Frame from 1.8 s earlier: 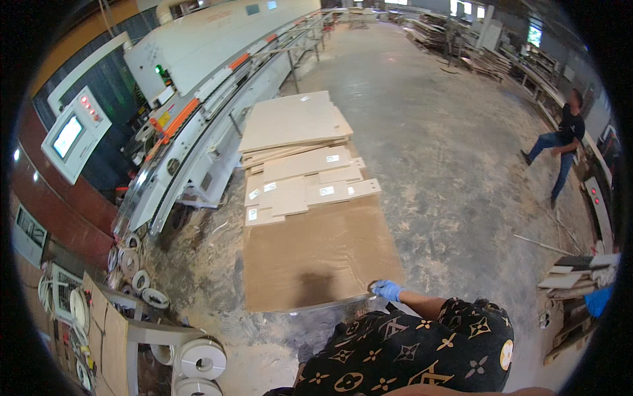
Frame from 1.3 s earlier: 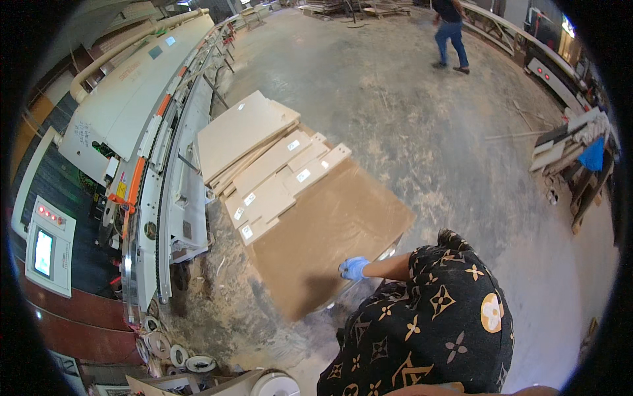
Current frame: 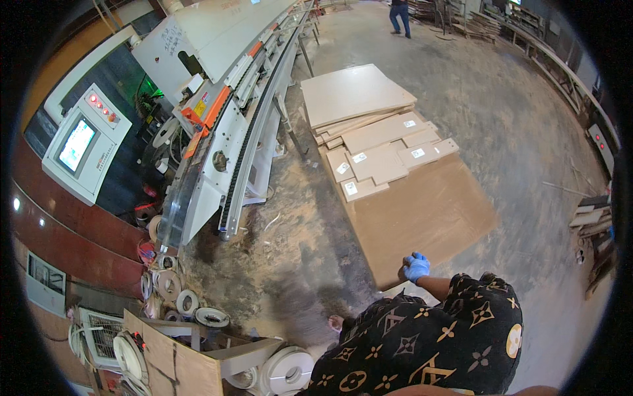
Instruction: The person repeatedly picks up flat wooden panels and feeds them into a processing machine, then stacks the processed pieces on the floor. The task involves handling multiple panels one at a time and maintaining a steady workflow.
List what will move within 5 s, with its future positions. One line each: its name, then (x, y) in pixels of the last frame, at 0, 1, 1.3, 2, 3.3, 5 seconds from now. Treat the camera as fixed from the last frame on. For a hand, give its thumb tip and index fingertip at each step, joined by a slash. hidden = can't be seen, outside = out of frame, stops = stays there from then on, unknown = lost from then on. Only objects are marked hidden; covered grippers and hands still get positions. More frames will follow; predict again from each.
large square wooden panel: (354, 94) (354, 94) (354, 94) (352, 98) (320, 138) (216, 147)
right hand: (405, 268)/(406, 261) (362, 236)/(368, 232) (337, 163)/(336, 169) (333, 131)/(341, 139) (396, 146)/(401, 152) (264, 183)/(266, 184)

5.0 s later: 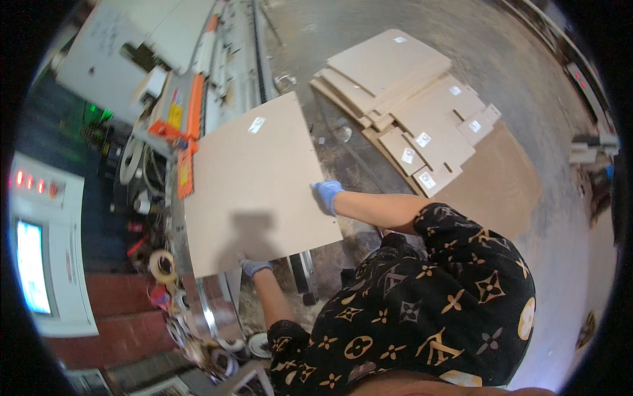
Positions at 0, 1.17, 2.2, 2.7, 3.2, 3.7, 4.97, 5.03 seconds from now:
large square wooden panel: (259, 188) (232, 30) stops
medium rectangular wooden panel: (386, 59) (392, 70) (398, 86) (390, 61) (379, 104) (279, 176) (209, 181) (211, 180)
left hand: (236, 250)/(243, 236) (268, 222)/(253, 229) (337, 165)/(323, 155) (375, 148)/(366, 144) (362, 144)/(362, 146) (286, 235)/(283, 233) (256, 233)/(233, 210) (254, 230)/(231, 208)
right hand: (312, 199)/(312, 197) (414, 107)/(421, 100) (415, 144)/(413, 134) (429, 113)/(434, 104) (442, 147)/(435, 146) (334, 162)/(333, 163) (294, 189)/(292, 192) (319, 178)/(316, 182)

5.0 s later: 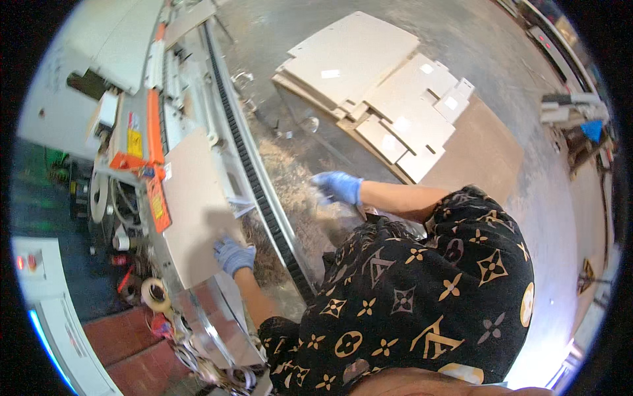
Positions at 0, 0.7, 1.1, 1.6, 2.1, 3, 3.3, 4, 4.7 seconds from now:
medium rectangular wooden panel: (196, 208) (200, 34) stops
long narrow wooden panel: (405, 87) (405, 87) (422, 128) (428, 149) (341, 150) (213, 184) (201, 171) (208, 113) (208, 113)
small squarish wooden panel: (420, 126) (420, 126) (420, 126) (420, 126) (420, 126) (420, 126) (420, 126) (420, 126) (421, 175)
left hand: (251, 249)/(221, 230) (271, 193)/(252, 185) (290, 219)/(275, 209) (332, 193)/(319, 176) (306, 168)/(312, 161) (195, 198)/(199, 194) (187, 189)/(193, 187) (220, 183)/(218, 176) (311, 210)/(309, 199)
right hand: (313, 180)/(311, 185) (419, 122)/(421, 124) (433, 117)/(433, 122) (440, 153)/(439, 158) (370, 168)/(360, 167) (266, 174)/(266, 168) (250, 162)/(248, 161) (408, 199)/(427, 191) (447, 186)/(442, 186)

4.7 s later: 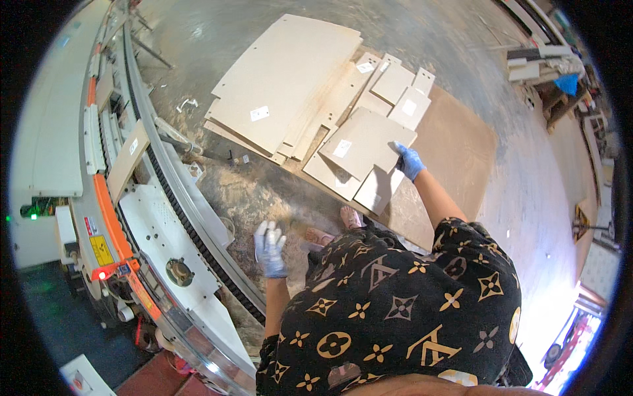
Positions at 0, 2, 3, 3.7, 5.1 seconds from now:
small squarish wooden panel: (366, 144) (144, 238) (109, 194) (109, 194) hidden
small rectangular wooden panel: (379, 188) (375, 184) (389, 202) (177, 283) (135, 234)
left hand: (270, 232)/(265, 222) (152, 238)/(153, 235) (286, 229)/(281, 220) (190, 273)/(191, 269) (139, 232)/(145, 228)
right hand: (395, 144)/(391, 146) (374, 195)/(384, 189) (406, 186)/(405, 185) (249, 234)/(244, 228) (335, 190)/(344, 180)

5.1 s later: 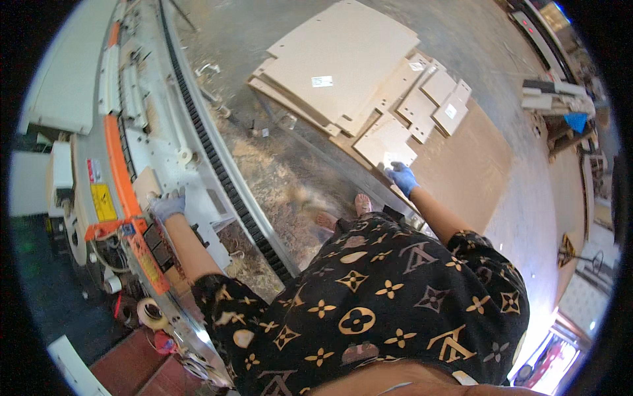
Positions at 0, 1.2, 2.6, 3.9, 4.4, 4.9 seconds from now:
L-shaped notched wooden panel: (384, 144) (312, 160) (163, 221) hidden hidden hidden
small rectangular wooden panel: (450, 113) (450, 113) (450, 113) (441, 130) (264, 199) (191, 246)
left hand: (153, 187)/(159, 184) (311, 202)/(301, 192) (178, 192)/(177, 187) (264, 184)/(255, 176) (280, 210)/(273, 200) (195, 239)/(195, 235)
right hand: (385, 170)/(391, 163) (393, 164)/(388, 163) (389, 176)/(392, 172) (434, 150)/(434, 155) (328, 181)/(322, 169) (353, 191)/(348, 189)

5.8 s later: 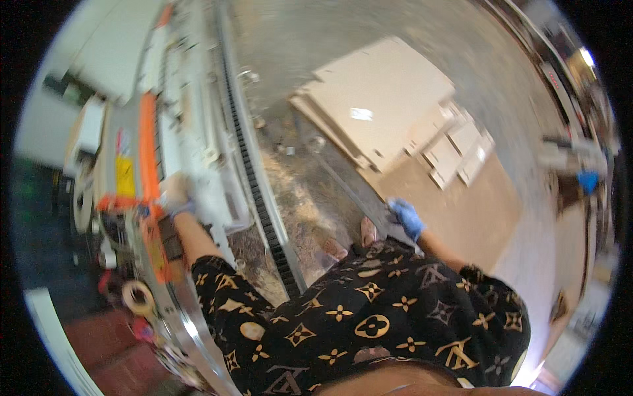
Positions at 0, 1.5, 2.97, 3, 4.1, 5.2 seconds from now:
large wooden panel with notched corners: (378, 97) (358, 154) (214, 292) (214, 291) (188, 191) (210, 84)
left hand: (182, 188)/(178, 188) (328, 240)/(323, 233) (260, 354)/(260, 340) (260, 353)/(260, 339) (202, 277)/(204, 279) (321, 190)/(298, 180)
right hand: (389, 203)/(387, 203) (432, 127)/(433, 132) (194, 180)/(201, 173) (193, 179)/(200, 172) (429, 159)/(445, 160) (442, 164)/(461, 166)

